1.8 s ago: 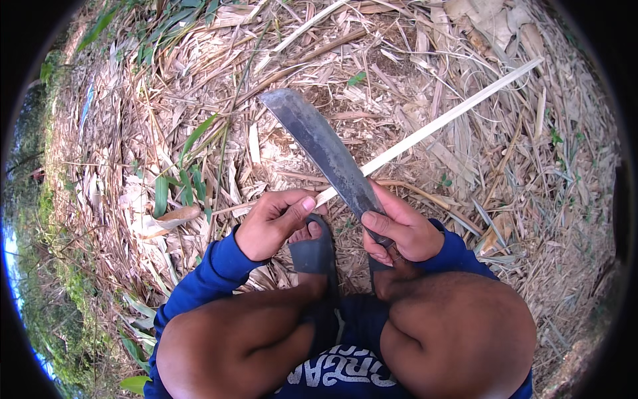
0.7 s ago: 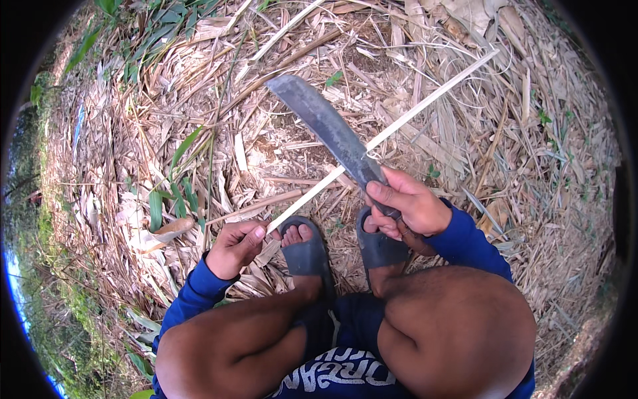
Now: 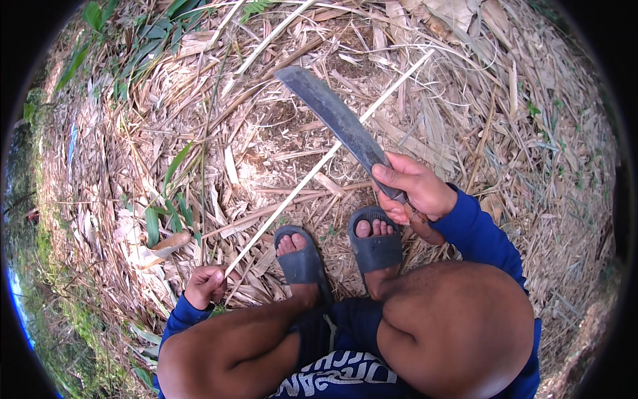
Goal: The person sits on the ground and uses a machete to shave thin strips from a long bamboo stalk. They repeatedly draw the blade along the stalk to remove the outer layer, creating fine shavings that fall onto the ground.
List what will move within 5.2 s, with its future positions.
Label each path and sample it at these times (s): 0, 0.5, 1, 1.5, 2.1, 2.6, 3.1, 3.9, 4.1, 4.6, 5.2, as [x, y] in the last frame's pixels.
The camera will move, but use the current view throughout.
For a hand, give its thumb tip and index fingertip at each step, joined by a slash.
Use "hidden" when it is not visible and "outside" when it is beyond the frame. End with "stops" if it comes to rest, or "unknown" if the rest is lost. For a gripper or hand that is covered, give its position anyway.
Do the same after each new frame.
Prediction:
machete with wooden handle: [361, 146] [300, 218] [315, 192] [318, 193] [355, 130] [368, 119] [356, 144] [364, 113] [373, 109] [392, 92] [301, 171]
long pale bamboo strip: [325, 160] [340, 142] [341, 152] [357, 154] [337, 153] [324, 157] [326, 163] [324, 174] [323, 181] [317, 192] [272, 105]
left hand: [220, 271]/[236, 277] [237, 261]/[255, 267] [239, 273]/[256, 277] [245, 269]/[261, 273] [237, 274]/[252, 273] [221, 284]/[238, 285] [224, 281]/[227, 295] [229, 288]/[238, 293] [228, 289]/[236, 293] [231, 279]/[239, 283] [236, 231]/[243, 235]
right hand: [379, 169]/[379, 182] [325, 237]/[327, 252] [345, 206]/[351, 225] [342, 207]/[345, 224] [379, 153]/[377, 173] [399, 138]/[396, 163] [386, 162]/[383, 186] [391, 137]/[388, 157] [397, 127]/[395, 147] [409, 122]/[410, 145] [326, 190]/[327, 205]

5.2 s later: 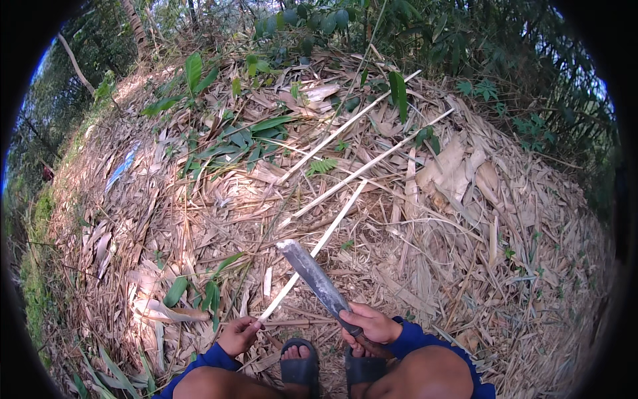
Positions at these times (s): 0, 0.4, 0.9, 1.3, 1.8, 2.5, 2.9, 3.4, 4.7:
machete with wooden handle: [330, 297] [315, 317] [320, 313] [325, 311] [359, 277] [371, 274] [373, 275] [419, 253] [333, 293]
long pale bamboo strip: [316, 250] [398, 265] [398, 269] [396, 249] [383, 262] [354, 285] [350, 290] [338, 298] [386, 241]
left hand: [263, 327]/[266, 331] [313, 326]/[313, 335] [315, 328]/[323, 328] [317, 320]/[327, 314] [303, 325]/[312, 318] [263, 339]/[272, 330] [248, 342]/[257, 337] [232, 349]/[240, 346] [320, 296]/[331, 285]
right hand: [343, 312]/[341, 322] [327, 330]/[318, 338] [335, 325]/[334, 336] [340, 324]/[341, 336] [365, 292]/[362, 307] [383, 284]/[381, 299] [384, 287]/[382, 304] [421, 264]/[416, 281] [350, 310]/[346, 326]

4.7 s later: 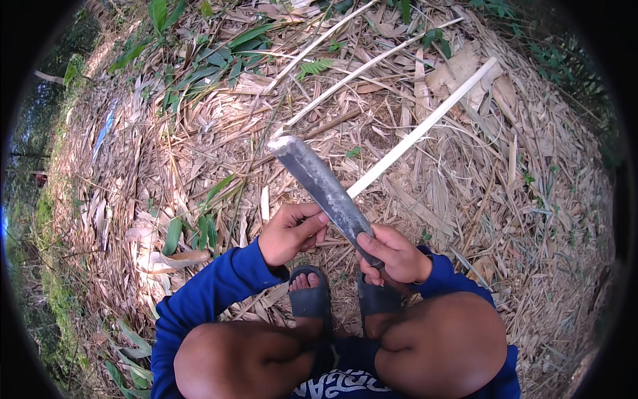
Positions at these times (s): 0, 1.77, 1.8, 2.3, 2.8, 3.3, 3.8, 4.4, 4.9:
machete with wooden handle: [341, 211] [379, 205] [384, 204] [482, 165] [323, 231] [334, 233] [330, 240] [410, 189] [348, 224]
long pale bamboo strip: [404, 146] [358, 225] [359, 225] [297, 166] [406, 168] [418, 179] [423, 188] [379, 197] [408, 185]
left hand: [325, 216]/[337, 202] [263, 284]/[274, 273] [263, 285]/[273, 274] [223, 277]/[236, 267] [323, 227]/[342, 224] [332, 242]/[339, 253] [328, 251]/[328, 266] [282, 262]/[297, 253] [308, 253]/[322, 242]
right hand: [363, 234]/[360, 253] [395, 221]/[391, 238] [398, 219]/[394, 235] [486, 162]/[476, 178] [340, 247]/[328, 258] [350, 247]/[351, 266] [348, 257]/[351, 274] [419, 202]/[414, 223] [368, 243]/[370, 259]

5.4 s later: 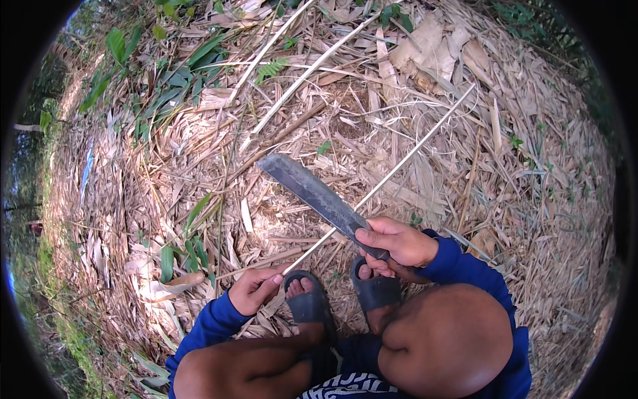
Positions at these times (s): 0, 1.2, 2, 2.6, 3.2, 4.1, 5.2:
machete with wooden handle: [341, 216] [425, 155] [426, 166] [309, 233] [323, 233] [460, 137] [381, 184]
long pale bamboo strip: [377, 188] [354, 219] [264, 155] [324, 156] [369, 172] [330, 198] [347, 209]
left hand: [280, 279]/[292, 267] [240, 303]/[252, 302] [246, 226]/[256, 236] [300, 231]/[315, 229] [304, 244]/[315, 256] [243, 282]/[252, 294] [261, 274]/[274, 289]
right hand: [361, 231]/[367, 250] [438, 161]/[433, 184] [434, 171]/[421, 188] [334, 248]/[321, 257] [351, 244]/[361, 263] [464, 139]/[455, 156] [397, 192]/[397, 215]

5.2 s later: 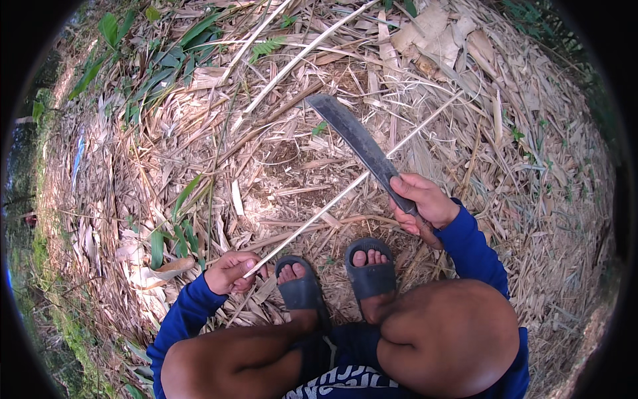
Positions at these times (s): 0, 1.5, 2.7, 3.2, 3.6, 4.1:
machete with wooden handle: [379, 167] [453, 113] [414, 186] [392, 207] [394, 202] [389, 206]
long pale bamboo strip: [344, 193] [353, 175] [239, 71] [211, 156] stops
long pale bamboo strip: [299, 57] [299, 57] [309, 19] [302, 32] [293, 12] [291, 1]
left hand: [251, 260]/[264, 276] [240, 271]/[241, 259] [263, 114]/[264, 97] [258, 107]/[251, 103] [235, 86]/[232, 82] [221, 81]/[218, 75]
right hand: [396, 176]/[396, 201] [460, 100]/[440, 96] [400, 204]/[408, 190] [387, 228]/[397, 209] [393, 225]/[403, 205] [383, 228]/[394, 211]

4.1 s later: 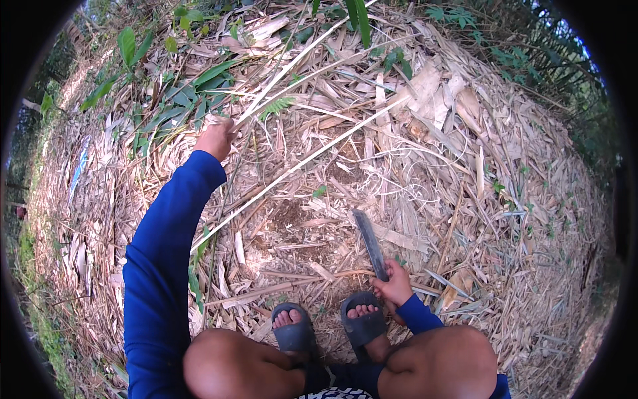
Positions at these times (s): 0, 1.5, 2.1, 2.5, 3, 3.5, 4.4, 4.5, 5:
machete with wooden handle: [378, 261] [392, 156] [309, 154] [412, 135] [300, 257] [345, 215] [301, 260] [311, 241] [337, 200]
long pale bamboo strip: [311, 76] [435, 145] [169, 32] [72, 205] [103, 329] outside [338, 388] [336, 374] [373, 362]
left hand: [234, 135]/[232, 128] [351, 275]/[346, 247] unknown
right hand: [371, 281]/[382, 266] [391, 194]/[378, 182] [351, 210]/[343, 180] [424, 175]/[417, 145] [369, 291]/[347, 262] [386, 252]/[375, 227] [375, 289]/[358, 257] [375, 281]/[357, 247] [374, 240]/[366, 219]

